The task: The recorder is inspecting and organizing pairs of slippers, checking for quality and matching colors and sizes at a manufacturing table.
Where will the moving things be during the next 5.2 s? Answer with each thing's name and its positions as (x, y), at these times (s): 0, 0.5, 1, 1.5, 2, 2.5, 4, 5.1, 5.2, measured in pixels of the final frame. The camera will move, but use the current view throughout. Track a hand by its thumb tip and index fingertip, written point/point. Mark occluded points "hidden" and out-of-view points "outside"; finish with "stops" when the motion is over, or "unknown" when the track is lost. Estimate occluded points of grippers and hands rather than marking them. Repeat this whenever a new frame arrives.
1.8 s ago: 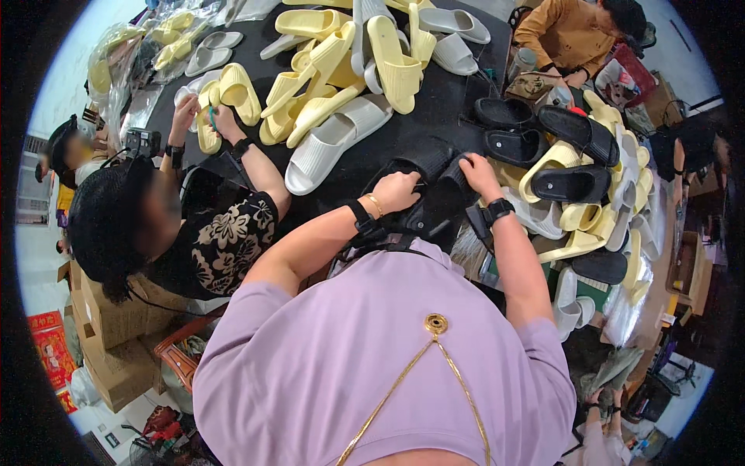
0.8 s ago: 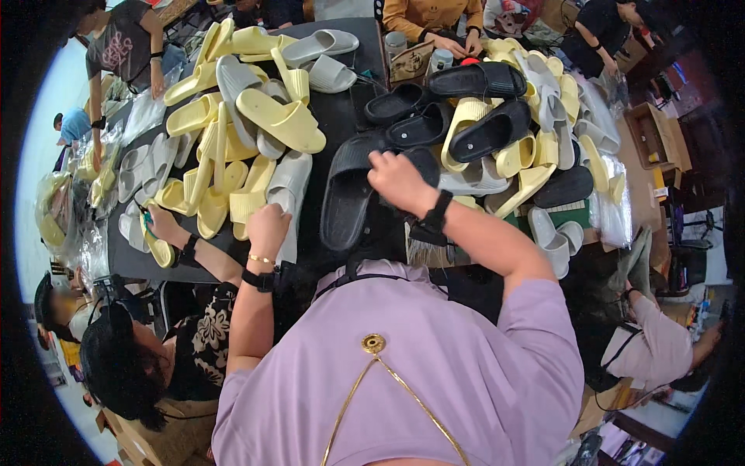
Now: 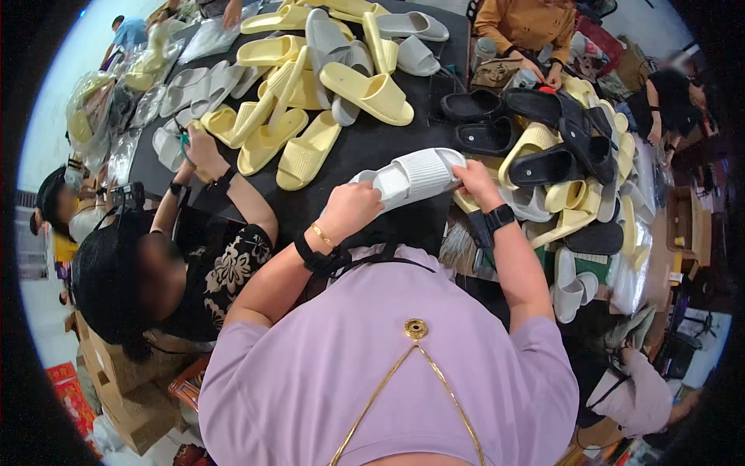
light gray slipper: (425, 172) (409, 151) (398, 154) (402, 161) (372, 170) (369, 172) (372, 183) stops
light gray slipper: (390, 186) (387, 176) (390, 189) (391, 203) (414, 188) stops
left hand: (381, 208)/(370, 204) (377, 167)/(369, 162) (369, 172)/(380, 164) (389, 176)/(387, 173) (396, 181)/(384, 186) (403, 149)/(402, 167) (376, 203)/(370, 210) (358, 207)/(353, 212) (359, 207)/(353, 212)
right hand: (453, 166)/(453, 173) (438, 177)/(438, 184) (435, 188)/(431, 194) (436, 202)/(435, 211) (438, 191)/(444, 186) (412, 188)/(411, 179) (407, 238)/(409, 245) stops

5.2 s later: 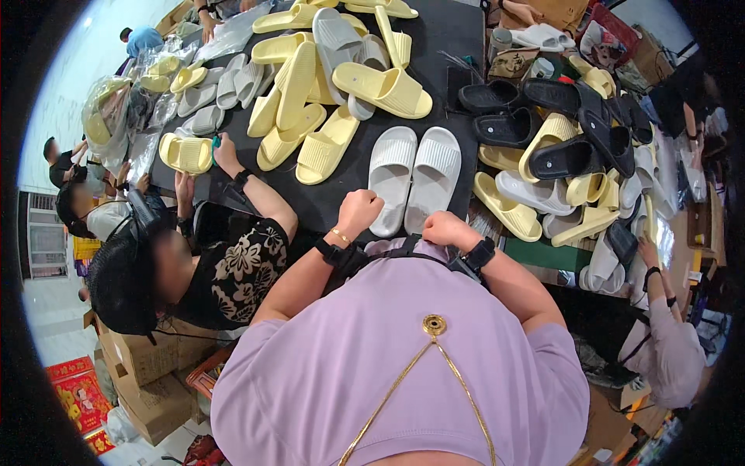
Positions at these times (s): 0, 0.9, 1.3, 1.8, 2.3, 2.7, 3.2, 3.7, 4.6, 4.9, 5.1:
left hand: (377, 199)/(372, 205) (377, 207)/(372, 212) (381, 191)/(374, 196) (396, 172)/(386, 177) (379, 133)/(372, 131) (391, 131)/(381, 131) (388, 130)/(386, 129) (401, 124)/(398, 123) (417, 142)/(417, 136) stops
right hand: (426, 235)/(426, 235) (435, 232)/(437, 240) (435, 215)/(436, 226) (428, 181)/(422, 183) (458, 164)/(459, 172) (453, 149)/(465, 152) (461, 150)/(466, 148) (459, 132)/(463, 136) (432, 141)/(429, 141) stops

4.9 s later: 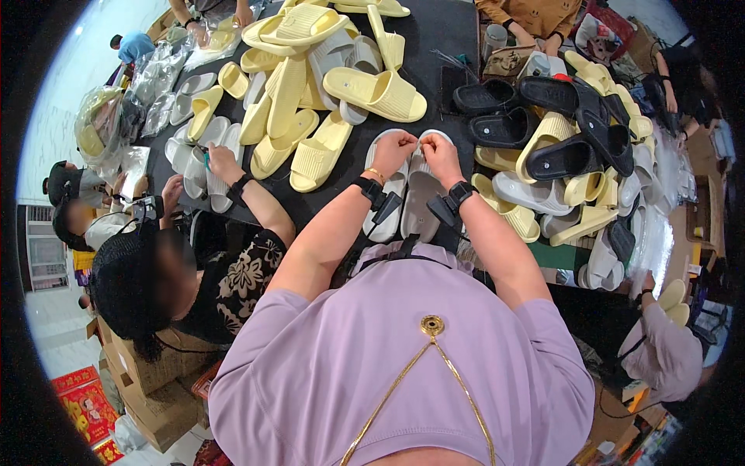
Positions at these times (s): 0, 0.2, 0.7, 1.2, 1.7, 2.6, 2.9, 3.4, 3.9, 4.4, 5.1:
light gray slipper: (388, 183) (388, 184) (388, 182) (386, 183) (387, 183) (386, 184) (387, 185) (448, 169) (619, 122) hidden hidden
light gray slipper: (427, 185) (427, 186) (428, 185) (427, 185) (428, 186) (424, 188) (428, 186) (502, 155) (627, 131) hidden hidden
yellow slipper: (296, 30) (296, 30) (296, 30) (296, 30) (296, 30) (296, 30) (296, 30) (298, 29) (301, 31) (306, 30) (329, 60)
yellow slipper: (310, 23) (310, 23) (310, 23) (310, 23) (310, 23) (310, 23) (310, 23) (315, 26) (321, 28) (323, 19) (382, 73)
left hand: (413, 146)/(413, 143) (413, 145)/(413, 142) (414, 145)/(413, 141) (416, 147)/(417, 146) (416, 145)/(416, 143) (419, 146)/(417, 143) (339, 74)/(322, 80) (289, 36)/(286, 48) (303, 47)/(298, 38) (299, 48)/(292, 57) (363, 103)/(352, 93)
right hand: (427, 143)/(424, 141) (426, 144)/(424, 142) (426, 144)/(424, 143) (427, 145)/(425, 144) (427, 143)/(425, 143) (427, 144)/(427, 137) (428, 173)/(438, 144) (524, 141)/(522, 117) (623, 130)/(642, 124) (482, 160)/(478, 156) (461, 159)/(460, 149)

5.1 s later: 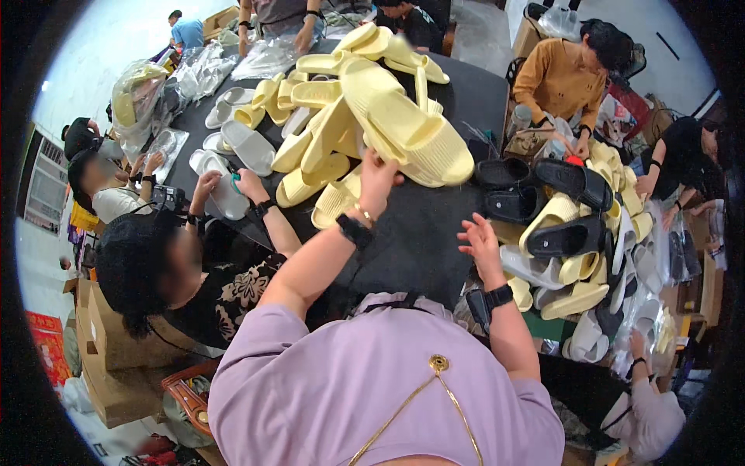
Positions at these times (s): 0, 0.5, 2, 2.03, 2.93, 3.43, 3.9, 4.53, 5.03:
yellow slipper: (378, 114) (391, 194) (404, 232) stops
yellow slipper: (421, 137) (453, 259) (440, 251) stops
left hand: (398, 160)/(390, 148) (373, 239)/(376, 225) (382, 251)/(383, 246) (381, 251)/(383, 246) (417, 229)/(419, 232) (401, 257)/(394, 263) (394, 261)/(385, 267) (405, 238)/(398, 246) (408, 255)/(385, 243)
right hand: (473, 227)/(473, 218) (498, 252)/(495, 250) (472, 293)/(473, 293) (473, 292)/(473, 292) (447, 259)/(448, 257) (440, 293)/(440, 292) (430, 299)/(431, 299) (435, 268)/(437, 267) (440, 262)/(440, 262)

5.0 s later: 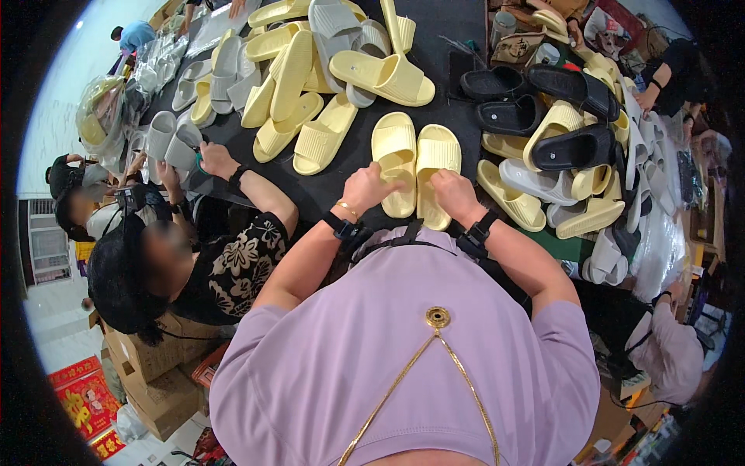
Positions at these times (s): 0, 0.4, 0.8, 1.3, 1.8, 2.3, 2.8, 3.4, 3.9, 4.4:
left hand: (402, 185)/(376, 176) (400, 203)/(402, 183) (391, 170)/(397, 157) (378, 120)/(370, 122) (385, 115)/(382, 114) (419, 135)/(417, 133) (419, 137)/(417, 134) (420, 140)/(418, 140) stops
right hand: (438, 186)/(439, 186) (438, 186)/(438, 185) (440, 191)/(429, 180) (464, 134)/(473, 131) (454, 127)/(455, 129) (433, 131)/(432, 133) (431, 135)/(432, 137) (426, 147)/(428, 147) stops

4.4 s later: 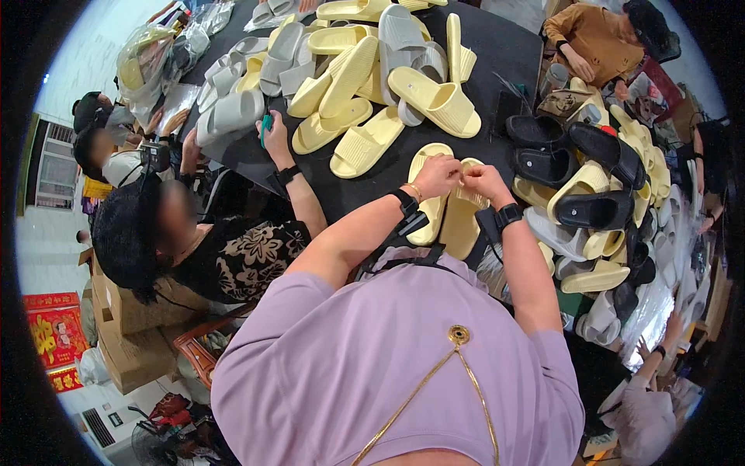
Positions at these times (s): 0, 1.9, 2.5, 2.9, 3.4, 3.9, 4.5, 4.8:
yellow slipper: (428, 193) (633, 151) stops
yellow slipper: (466, 207) (647, 214) stops
yellow slipper: (367, 142) (406, 210) (462, 207) (459, 211) (483, 213) (487, 219) (493, 214) (548, 204)
yellow slipper: (332, 126) (371, 184) (473, 158) (468, 164) (463, 184) (458, 200) (459, 198) (509, 190)
nested pair of yellow slippers: (339, 77) (339, 77) (339, 77) (339, 77) (339, 77) (339, 77) (404, 154) (405, 152)
left hand: (458, 176)/(458, 171) (384, 215)/(385, 206) (459, 177)/(459, 177) (438, 191)/(439, 174) (453, 207)/(454, 195) (433, 211)/(435, 198) (417, 180)/(406, 162) (417, 166)/(405, 154)
right hand: (462, 180)/(463, 179) (615, 208)/(626, 205) (541, 188)/(539, 183) (498, 207)/(507, 202) (511, 203)/(513, 201) (505, 203)/(509, 199) (471, 200)/(476, 210) (526, 194)/(530, 207)

